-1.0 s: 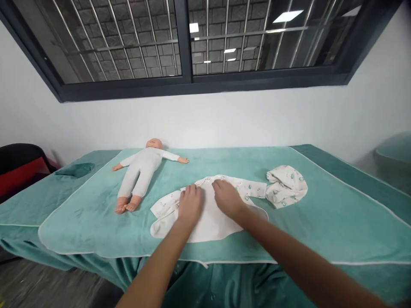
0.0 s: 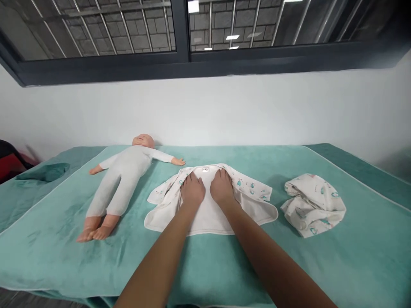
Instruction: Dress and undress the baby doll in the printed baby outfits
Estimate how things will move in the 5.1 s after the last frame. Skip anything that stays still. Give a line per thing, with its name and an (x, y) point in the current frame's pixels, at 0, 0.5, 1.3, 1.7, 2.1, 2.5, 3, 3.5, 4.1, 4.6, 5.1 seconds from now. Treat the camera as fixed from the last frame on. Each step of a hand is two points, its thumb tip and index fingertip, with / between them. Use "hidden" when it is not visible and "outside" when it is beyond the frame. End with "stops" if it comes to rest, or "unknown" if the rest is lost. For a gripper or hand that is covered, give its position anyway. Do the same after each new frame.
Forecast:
left hand: (198, 179)/(193, 173) (198, 179)/(193, 175) (182, 210)/(186, 194) (155, 195)/(156, 195) (145, 185)/(142, 182) (143, 190)/(140, 181) (145, 195)/(151, 194) stops
right hand: (217, 180)/(219, 170) (214, 178)/(220, 170) (204, 211)/(207, 194) (192, 198)/(197, 184) (185, 190)/(186, 182) (181, 199)/(183, 187) (175, 284)/(171, 246) (263, 186)/(270, 183) (271, 173)/(270, 172) (266, 177)/(261, 171) (237, 185)/(227, 180)

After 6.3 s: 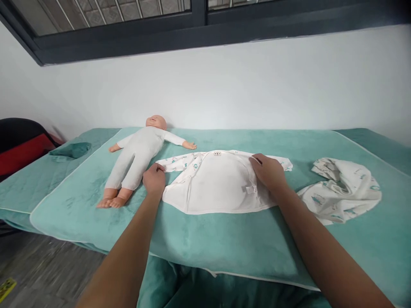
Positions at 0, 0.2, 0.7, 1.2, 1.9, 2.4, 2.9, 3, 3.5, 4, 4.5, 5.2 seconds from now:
left hand: (160, 172)/(164, 171) (160, 172)/(164, 170) (160, 171)/(164, 171) (161, 174)/(165, 171) (190, 177)/(196, 170) (189, 174)/(191, 171) (189, 174)/(188, 166) (186, 175)/(188, 167) (187, 178)/(190, 181) (182, 176)/(185, 172) (182, 174)/(184, 170) (192, 192)/(187, 180)
right hand: (253, 160)/(251, 161) (260, 153)/(259, 154) (248, 162)/(243, 159) (241, 166)/(241, 158) (238, 168)/(237, 159) (205, 164)/(206, 159) (199, 157)/(198, 152) (194, 163)/(191, 156) (191, 171)/(188, 164) (187, 174)/(187, 162) (184, 169)/(186, 159) (191, 164)/(189, 158)

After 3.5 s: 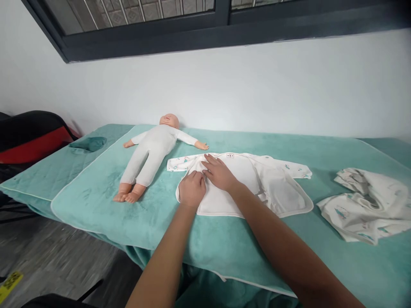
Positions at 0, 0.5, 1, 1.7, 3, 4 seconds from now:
left hand: (200, 178)/(203, 181) (195, 176)/(198, 172) (195, 173)/(196, 169) (204, 192)/(199, 179) (203, 193)/(200, 182) (200, 191)/(200, 186)
right hand: (204, 171)/(200, 164) (199, 174)/(199, 162) (196, 168)/(198, 158) (204, 164)/(201, 157) (237, 206)/(232, 185) (208, 171)/(204, 160)

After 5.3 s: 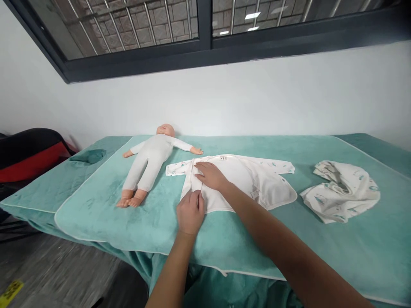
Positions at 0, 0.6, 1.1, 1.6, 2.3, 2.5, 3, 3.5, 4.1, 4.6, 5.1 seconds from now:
white printed baby shirt: (230, 182) (226, 190) (226, 190) (226, 190) (226, 190) (226, 190) (198, 192) (211, 192) (202, 173) (209, 181) (210, 181)
baby doll: (155, 153) (155, 153) (154, 154) (163, 147) (240, 179) (241, 180) (238, 180) (239, 179) (237, 184) (237, 178) (240, 175)
left hand: (198, 196)/(200, 195) (142, 183)/(136, 175) (152, 190)/(144, 184) (169, 191)/(159, 185) (268, 256)/(247, 227) (229, 219)/(226, 207) (209, 179)/(208, 173) (187, 171)/(188, 168) (210, 176)/(215, 173) (205, 172)/(209, 170) (206, 170)/(209, 164)
right hand: (197, 174)/(194, 167) (187, 146)/(189, 142) (157, 137)/(160, 141) unknown

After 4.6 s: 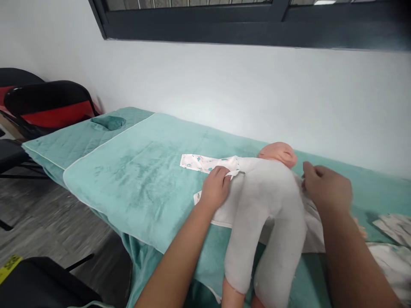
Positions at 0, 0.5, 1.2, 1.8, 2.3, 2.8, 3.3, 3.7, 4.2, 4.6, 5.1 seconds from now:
white printed baby shirt: (223, 184) (228, 186) (221, 178) (234, 177) (239, 173) (256, 211) (263, 208) (288, 213) (281, 196) (260, 188) (247, 187)
baby doll: (268, 197) (273, 194) (258, 193) (261, 192) (261, 192) (240, 181) (231, 176) (231, 177) (246, 185) (237, 196) (237, 196)
left hand: (228, 176)/(232, 175) (230, 174)/(234, 167) (251, 167)/(251, 167) (250, 211)/(247, 203) (265, 199)/(264, 199) (293, 180)/(297, 177) (276, 168)/(277, 167) (283, 173)/(279, 166) (285, 168)/(291, 169) (238, 160)/(240, 159) (227, 195)/(229, 179)
right hand: (303, 166)/(300, 180) (302, 187)/(301, 191) (278, 194)/(279, 194) (274, 199)/(272, 193) (275, 195)/(268, 184) (277, 195)/(267, 189) (306, 192)/(308, 202) (354, 190)/(341, 199) (315, 225)/(294, 185) (326, 240)/(291, 209) (284, 181)/(282, 179)

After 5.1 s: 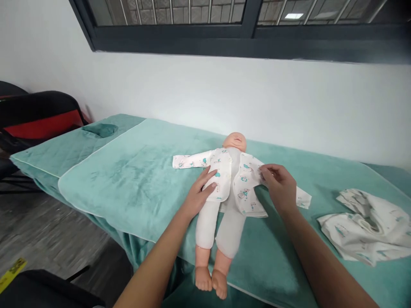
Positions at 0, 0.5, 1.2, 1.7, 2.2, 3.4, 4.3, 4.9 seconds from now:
white printed baby shirt: (234, 178) (228, 176) (229, 177) (228, 176) (228, 174) (232, 174) (241, 157) (250, 163)
baby doll: (228, 187) (228, 187) (228, 187) (228, 187) (228, 187) (228, 187) (239, 167) (248, 175)
left hand: (216, 185)/(218, 172) (198, 175)/(202, 173) (197, 172)/(198, 168) (197, 171)/(198, 167) (195, 171)/(197, 167) (210, 181)/(211, 168) (225, 168)/(221, 158) (235, 197)/(229, 182)
right hand: (263, 169)/(262, 169) (233, 145)/(236, 147) (223, 140)/(222, 142) (219, 146)/(221, 146) (225, 141)/(228, 141) (255, 178)/(254, 189) (287, 185)/(285, 177) (334, 183)/(341, 195)

